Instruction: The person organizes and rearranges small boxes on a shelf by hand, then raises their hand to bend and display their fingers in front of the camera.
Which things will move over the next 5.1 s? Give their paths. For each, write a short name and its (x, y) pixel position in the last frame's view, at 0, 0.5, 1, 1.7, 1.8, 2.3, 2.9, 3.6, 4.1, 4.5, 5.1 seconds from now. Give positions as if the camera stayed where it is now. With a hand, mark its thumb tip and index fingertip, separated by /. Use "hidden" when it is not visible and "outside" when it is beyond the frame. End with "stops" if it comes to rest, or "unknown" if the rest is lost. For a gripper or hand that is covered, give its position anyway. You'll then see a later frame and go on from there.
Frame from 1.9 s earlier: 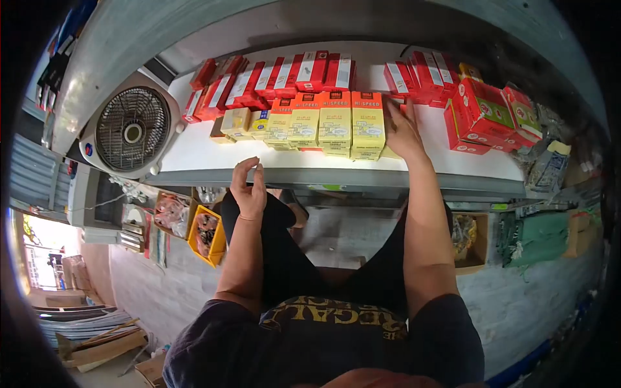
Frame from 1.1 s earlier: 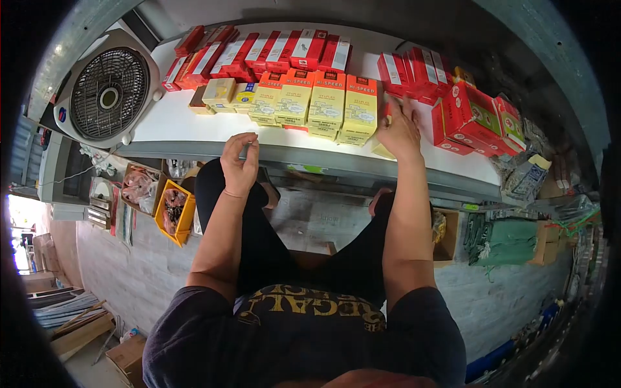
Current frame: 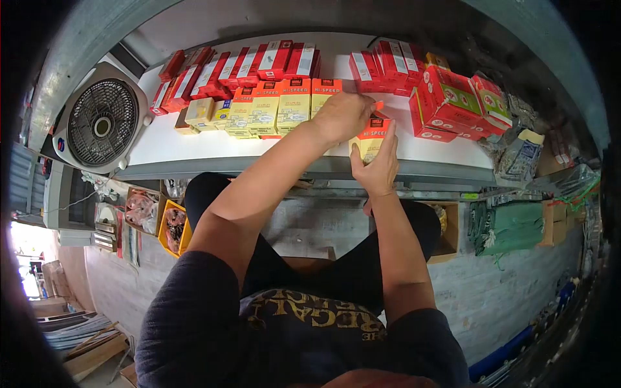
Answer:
yellow and orange Hi-Speed box: (372, 139) (371, 139) (371, 139) (399, 125) (401, 123) (400, 122) (402, 104) (360, 103) stops
yellow and orange Hi-Speed box: (325, 96) (325, 96) (325, 96) (325, 96) (325, 96) (325, 96) (325, 96) (315, 104) (314, 101) (336, 94) (397, 96)
left hand: (374, 109)/(373, 101) (377, 117)/(376, 112) (375, 112)/(370, 114) (397, 122)/(392, 103) (397, 120)/(391, 102) (397, 113)/(390, 98) (344, 193)/(349, 172) (299, 211)/(302, 204) (301, 213)/(304, 206) (300, 215)/(305, 209) (300, 218)/(305, 211)
right hand: (358, 148)/(397, 120) (357, 149)/(395, 122) (357, 148)/(394, 119) (382, 136)/(412, 109) (386, 132)/(413, 109) (393, 149)/(402, 121) (398, 129)/(405, 109) (323, 129)/(323, 97) (323, 124)/(329, 95) (345, 111)/(357, 95) (396, 110)/(411, 97)

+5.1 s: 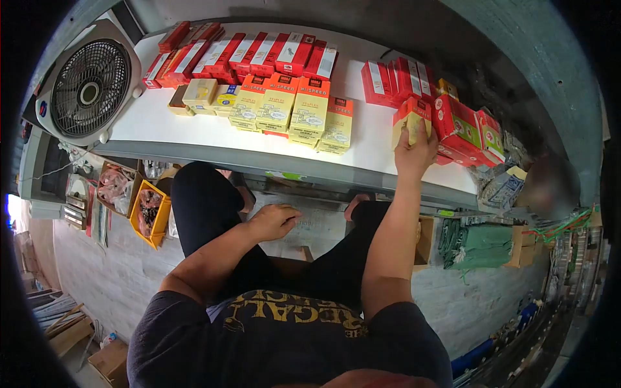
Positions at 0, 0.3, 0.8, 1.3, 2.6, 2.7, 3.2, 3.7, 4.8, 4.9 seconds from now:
yellow and orange Hi-Speed box: (417, 121) (417, 114) (414, 111) (428, 114) stops
yellow and orange Hi-Speed box: (337, 124) (337, 124) (337, 124) (334, 122) (415, 118) stops
yellow and orange Hi-Speed box: hidden hidden hidden hidden (334, 128) (334, 128) (334, 128) (332, 131) (382, 116) (382, 117)
right hand: (406, 131)/(423, 121) (407, 133)/(421, 119) (412, 133)/(413, 111) (341, 151)/(347, 120) (418, 120)/(429, 110) (418, 121)/(428, 110) (358, 135)/(369, 108) (329, 155)/(339, 104) (371, 138)/(371, 117) (367, 134)/(371, 112)

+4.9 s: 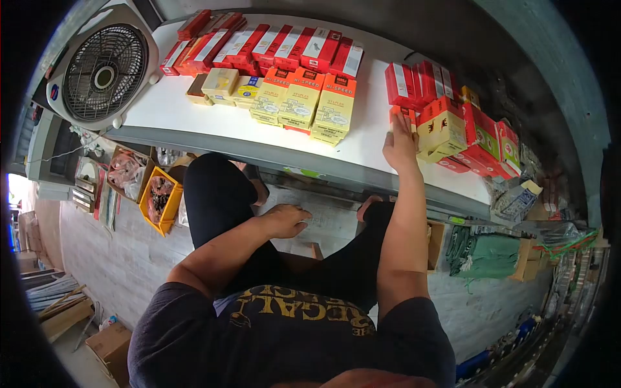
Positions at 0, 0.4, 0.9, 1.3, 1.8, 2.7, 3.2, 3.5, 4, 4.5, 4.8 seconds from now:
yellow and orange Hi-Speed box: (407, 121) (394, 129) (394, 129) (394, 129) hidden hidden hidden hidden hidden hidden hidden
yellow and orange Hi-Speed box: (334, 108) (334, 108) (341, 101) (401, 107) (406, 113) stops
yellow and orange Hi-Speed box: hidden hidden (327, 111) (327, 111) (327, 111) (327, 111) (329, 103) (332, 104) (358, 110) (413, 114) (409, 116)
right hand: (389, 137)/(394, 115) (323, 129)/(350, 94) (330, 121)/(354, 98) (398, 125)/(409, 110) (397, 135)/(407, 118) (384, 118)/(391, 105) (325, 135)/(343, 102) (340, 132)/(350, 102) (365, 116)/(365, 106) (422, 124)/(427, 111) (417, 130)/(422, 113)

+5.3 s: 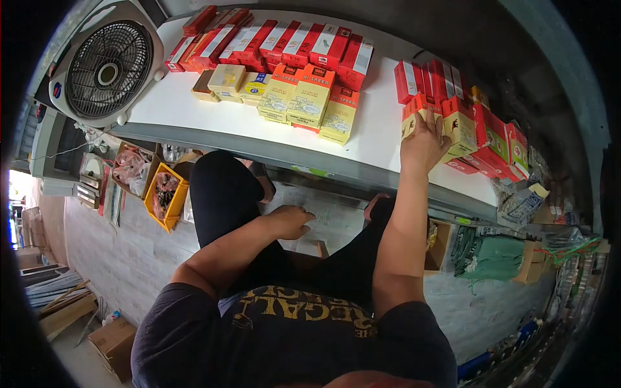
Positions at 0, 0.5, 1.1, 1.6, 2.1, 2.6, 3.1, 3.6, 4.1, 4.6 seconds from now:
red box with white stripe: (359, 60) (359, 60) (360, 57) (361, 52) (374, 54) (405, 72) (401, 71) (413, 72) (413, 72) hidden
red box with white stripe: hidden hidden hidden hidden (358, 65) (358, 65) (358, 65) (357, 67) (354, 66) (374, 66)
right hand: (417, 131)/(418, 114) (377, 94)/(390, 79) (362, 79)/(369, 57) (352, 64)/(359, 52) (365, 59)/(378, 56) (403, 79)/(409, 66) (392, 68)/(400, 52) (360, 51)/(372, 46) (341, 59)/(363, 62) (370, 59)/(374, 59)

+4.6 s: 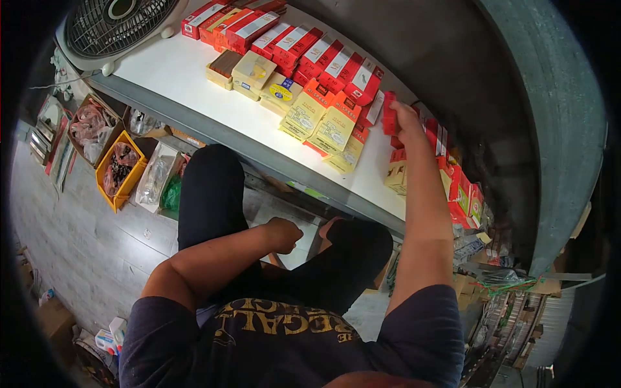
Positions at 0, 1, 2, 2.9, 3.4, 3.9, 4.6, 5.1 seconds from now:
red box with white stripe: (391, 113) (404, 128) (418, 124) stops
red box with white stripe: (373, 109) (373, 109) (378, 104) (383, 117) (387, 114) (382, 123) hidden hidden
red box with white stripe: hidden hidden hidden (370, 112) (370, 112) (370, 112) (385, 102) (386, 118)
right hand: (388, 104)/(388, 103) (411, 122)/(419, 106) (361, 112)/(380, 102) (376, 121)/(391, 117) (366, 119)/(370, 106) (371, 110)/(379, 104) (377, 97)/(391, 96) (382, 113)/(397, 111)

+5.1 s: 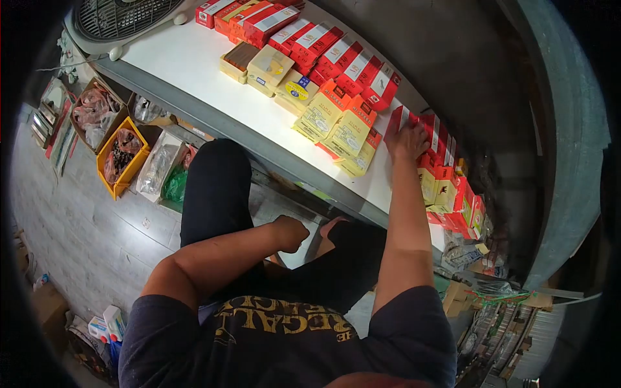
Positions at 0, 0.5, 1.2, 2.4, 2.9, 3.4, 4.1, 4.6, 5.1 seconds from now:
yellow and orange Hi-Speed box: (364, 153) (364, 153) (364, 153) (434, 183) (432, 182) (441, 185) stops
red box with white label and logo: (382, 86) (382, 86) (382, 86) (382, 86) (382, 86) (382, 86) (386, 85) (378, 74) (408, 116)
left hand: (297, 247)/(298, 238) (297, 247)/(297, 238) (295, 245)/(295, 240) (294, 245)/(295, 238) (292, 245)/(293, 238) (300, 241)/(302, 234) (403, 119)/(387, 94) (401, 95)/(387, 74) (428, 146)/(421, 123)
right hand: (396, 119)/(410, 119) (387, 140)/(388, 126) (372, 160)/(376, 126) (431, 205)/(445, 156) (433, 206)/(445, 157) (381, 188)/(393, 165) (399, 175)/(399, 168) (407, 177)/(410, 169) (410, 183)/(413, 176)

